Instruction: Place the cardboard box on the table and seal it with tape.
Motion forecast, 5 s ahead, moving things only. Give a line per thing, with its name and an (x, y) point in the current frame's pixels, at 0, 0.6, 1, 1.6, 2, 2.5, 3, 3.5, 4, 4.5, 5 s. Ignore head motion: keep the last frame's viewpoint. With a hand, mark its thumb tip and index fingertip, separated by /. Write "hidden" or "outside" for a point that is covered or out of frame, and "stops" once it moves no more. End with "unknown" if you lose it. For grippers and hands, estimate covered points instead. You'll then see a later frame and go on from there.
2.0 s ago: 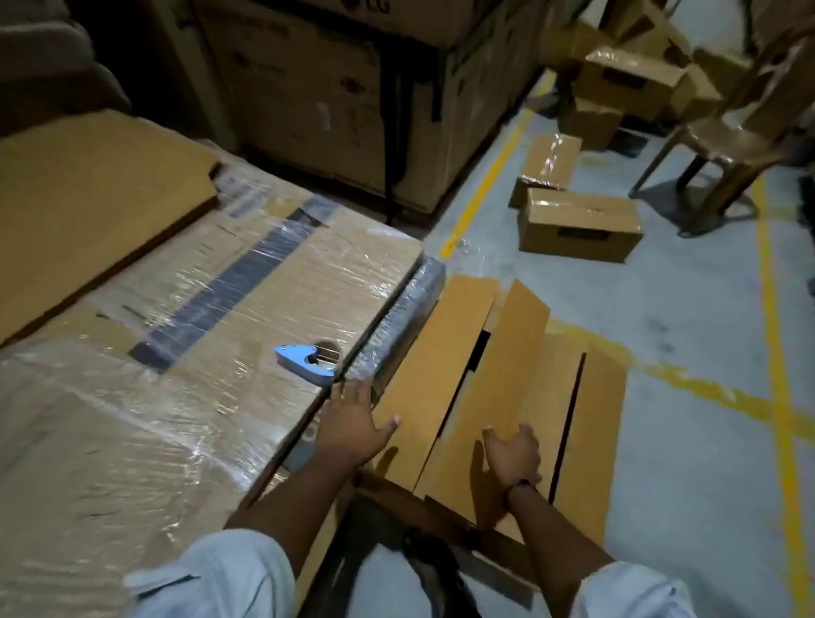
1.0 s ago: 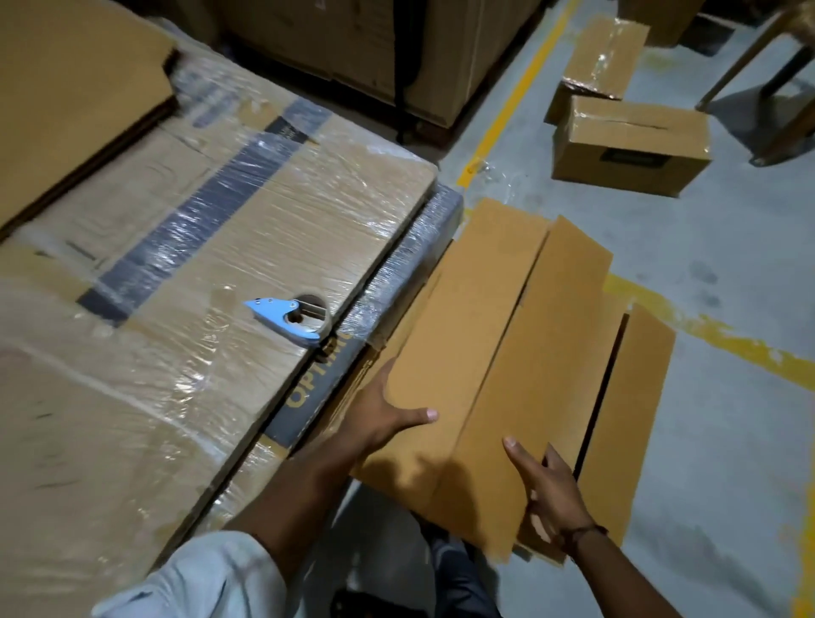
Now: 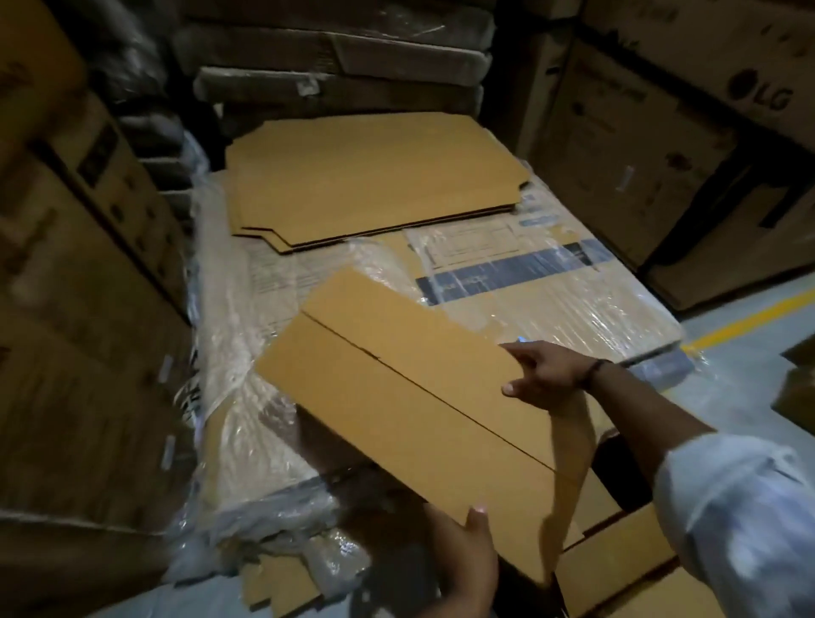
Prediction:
plain brown cardboard box: (427, 408) (392, 403) (400, 395) (421, 406) (426, 407) (430, 406) (415, 406) (406, 411) stops
blue tape dispenser: (521, 342) (521, 342) (521, 342) (548, 365) (540, 359) (563, 324) (464, 398) (419, 423) stops
left hand: (484, 491)/(427, 496) (433, 432)/(429, 449) (327, 381)/(271, 361) (346, 407)/(280, 395) (344, 404)/(275, 393) (343, 402)/(275, 394) (342, 404)/(274, 395) (341, 406)/(271, 396) (341, 415)/(348, 394) (352, 426)/(347, 395) (381, 461)/(376, 435)
right hand: (509, 393)/(495, 365) (448, 413)/(445, 371) (491, 385)/(480, 360) (555, 391)/(559, 392) (547, 378)/(548, 373) (577, 341)/(579, 331) (487, 384)/(480, 385) (439, 396)/(408, 397) (412, 408)/(428, 410) (429, 397)/(431, 367) (446, 430)/(425, 415)

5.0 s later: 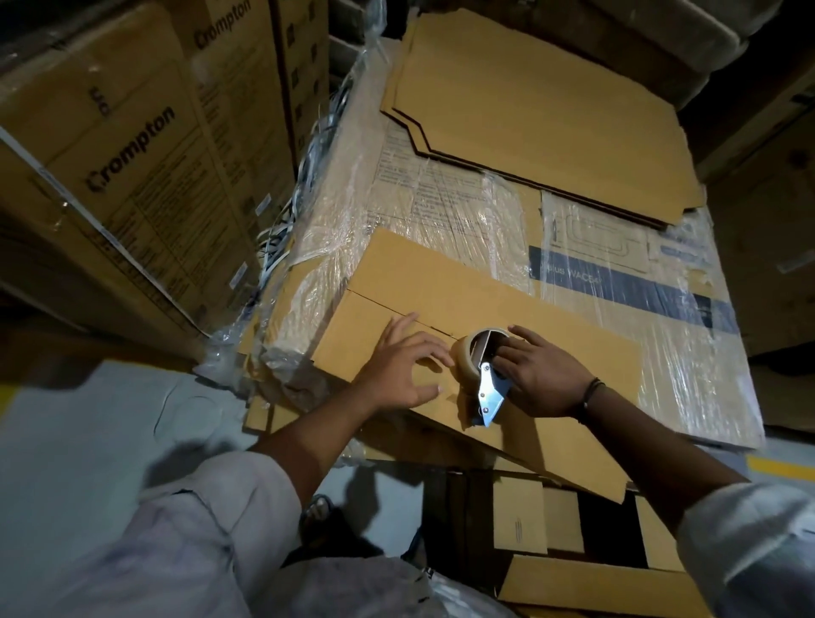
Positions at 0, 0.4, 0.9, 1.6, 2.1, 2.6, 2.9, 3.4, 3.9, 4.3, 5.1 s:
plain brown cardboard box: (474, 357) (474, 357) (474, 357) (474, 357) (474, 357) (474, 357) (474, 357) (485, 347) (492, 357) (487, 358) (490, 351)
blue tape dispenser: (485, 372) (485, 378) (464, 364) (444, 322) (412, 308) (406, 305) (409, 307) (410, 309) (460, 328) (616, 399) (691, 439)
left hand: (442, 387)/(448, 363) (460, 408)/(459, 398) (424, 351)/(426, 353) (397, 308)/(399, 313) (320, 278)/(320, 279) (333, 291)/(334, 295) (309, 310)/(314, 312) (354, 280)/(354, 287) (353, 281)/(350, 288) (355, 280)/(347, 292) (360, 278)/(341, 293)
right hand: (510, 395)/(498, 372) (507, 402)/(496, 379) (471, 367)/(486, 373) (447, 315)/(468, 332) (418, 303)/(440, 317) (411, 301)/(437, 314) (412, 302)/(441, 314) (413, 304)/(437, 314) (461, 326)/(485, 338) (625, 396)/(645, 413) (693, 437)/(715, 457)

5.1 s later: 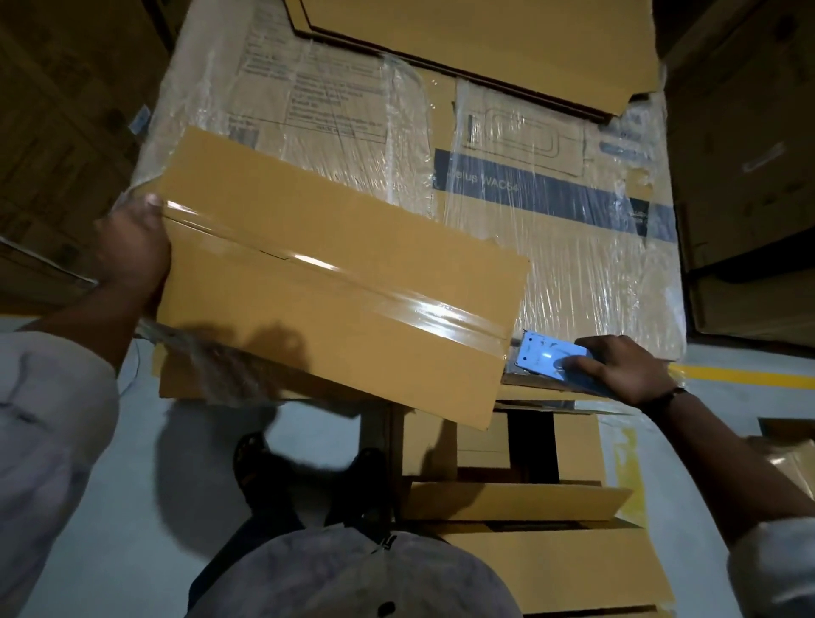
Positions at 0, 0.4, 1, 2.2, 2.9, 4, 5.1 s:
plain brown cardboard box: (334, 274) (335, 274) (332, 283) (256, 164) (255, 166) (273, 176) (264, 173)
blue tape dispenser: (558, 359) (548, 361) (542, 368) (359, 360) (352, 349) (354, 406) (248, 479)
left hand: (148, 190)/(148, 214) (159, 197)/(132, 186) (318, 259)/(258, 239) (348, 243)/(315, 185) (356, 300)/(325, 208) (244, 314)/(303, 284) (217, 435)/(243, 434)
right hand: (563, 357)/(589, 376) (550, 358)/(560, 373) (542, 361)/(540, 370) (364, 362)/(362, 370) (352, 339)/(366, 358) (357, 399)/(374, 423) (236, 472)/(293, 486)

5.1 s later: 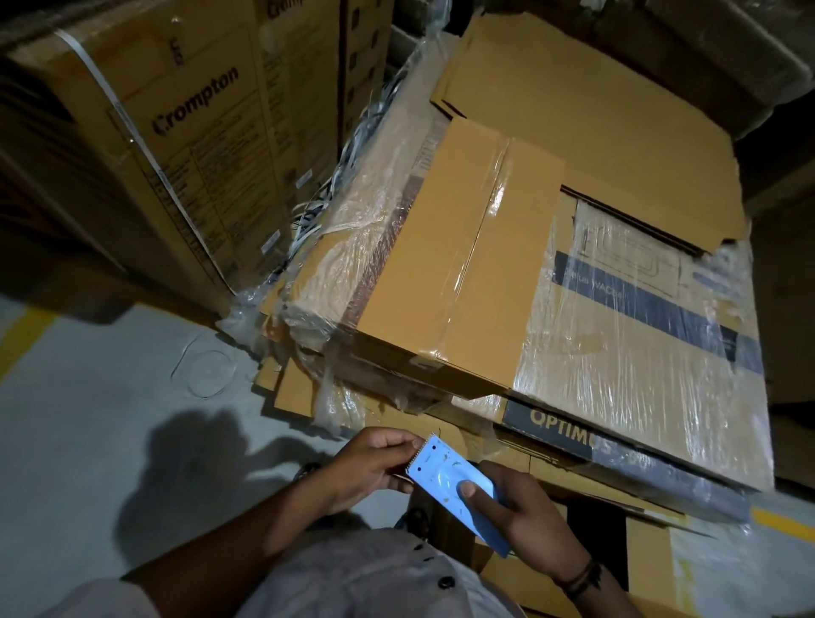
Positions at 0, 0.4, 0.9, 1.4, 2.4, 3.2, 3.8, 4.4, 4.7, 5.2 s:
blue tape dispenser: (456, 488) (436, 469) (505, 412) (512, 402) (508, 391) (517, 399) (533, 411) (536, 405) (555, 415) (532, 418)
left hand: (416, 447)/(430, 451) (402, 423)/(411, 423) (344, 323)/(344, 315) (358, 325)/(359, 318) (356, 303)/(342, 282) (419, 360)/(432, 318) (419, 365)/(433, 318) (494, 383)/(503, 331) (489, 386)/(499, 335) (514, 390)/(517, 338)
right hand: (461, 478)/(482, 505) (443, 463)/(459, 486) (506, 405)/(520, 418) (511, 394)/(531, 411) (507, 386)/(528, 399) (519, 396)/(538, 402) (539, 407)/(555, 407) (543, 404)/(560, 405) (562, 413)/(576, 407) (535, 419)/(550, 419)

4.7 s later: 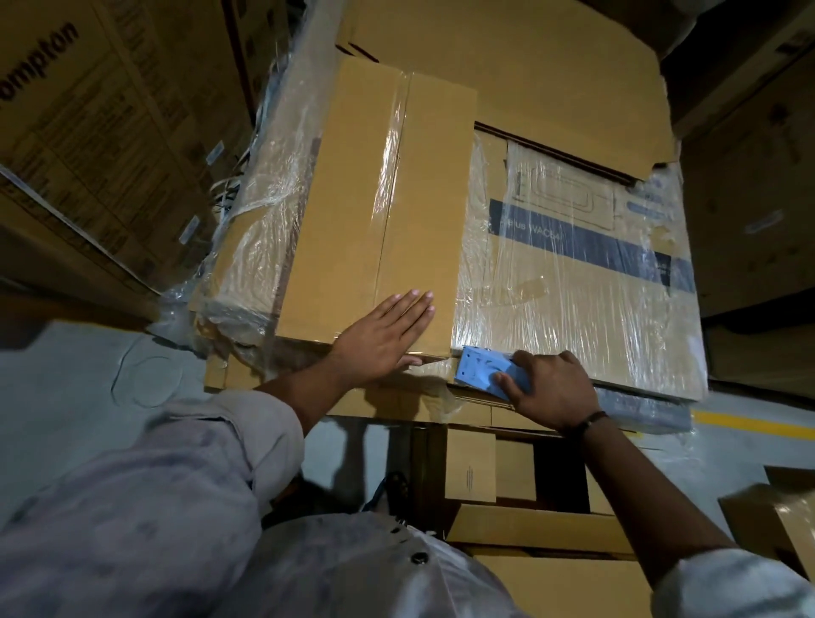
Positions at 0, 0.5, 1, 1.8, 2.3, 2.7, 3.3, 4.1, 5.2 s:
plain brown cardboard box: (385, 214) (386, 212) (385, 228) (356, 231) (366, 204) (369, 177) (403, 222) (391, 227) (391, 227)
blue tape dispenser: (492, 373) (471, 379) (500, 385) (515, 334) (519, 341) (510, 338) (483, 344) (384, 427) (423, 373)
left hand: (423, 355)/(426, 301) (448, 355)/(445, 301) (406, 379)/(415, 322) (355, 251)/(315, 298) (340, 202)/(292, 204) (482, 256)/(439, 193) (364, 353)/(421, 339) (346, 390)/(363, 391) (272, 293)/(268, 290)
right hand: (496, 370)/(511, 361) (474, 380)/(490, 376) (502, 380)/(515, 404) (521, 333)/(525, 355) (525, 341)/(529, 363) (521, 336)/(524, 362) (491, 340)/(493, 369) (388, 425)/(387, 429) (422, 368)/(441, 378)

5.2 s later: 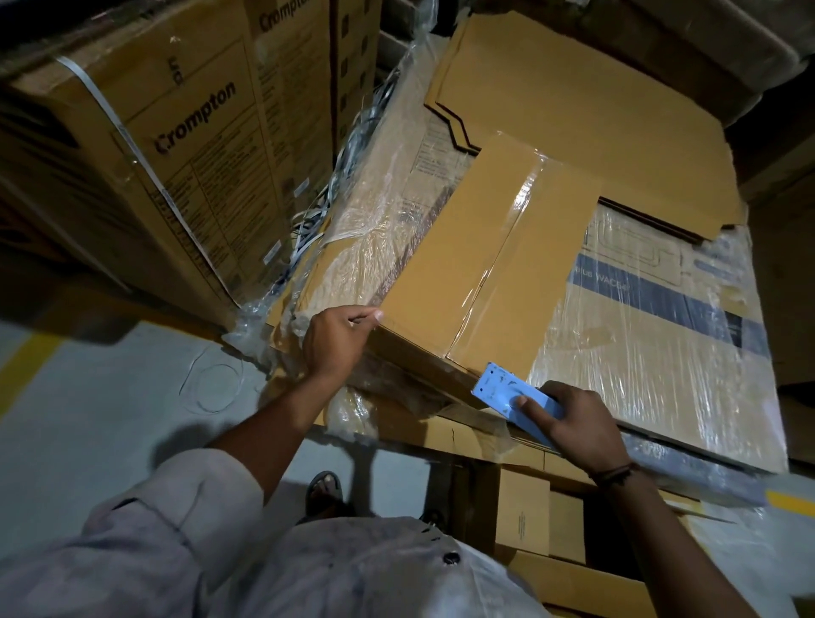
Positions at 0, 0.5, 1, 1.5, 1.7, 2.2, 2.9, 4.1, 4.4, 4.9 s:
blue tape dispenser: (516, 401) (507, 398) (506, 399) (509, 405) (548, 425) (546, 432) (542, 425) (555, 431) (569, 456) (553, 517)
left hand: (379, 313)/(373, 310) (374, 317)/(368, 314) (398, 290)/(385, 263) (406, 294)/(392, 281) (406, 295)/(392, 280) (405, 294)/(390, 286) (515, 410)/(516, 356) (404, 352)/(415, 300) (400, 351)/(411, 301) (547, 398)/(526, 342)
right hand: (517, 396)/(532, 408) (507, 393)/(527, 410) (507, 393)/(528, 410) (512, 401)/(534, 415) (551, 421)/(566, 429) (554, 429)/(566, 427) (549, 422)/(564, 427) (563, 429)/(576, 426) (567, 441)/(583, 440) (552, 501)/(570, 523)

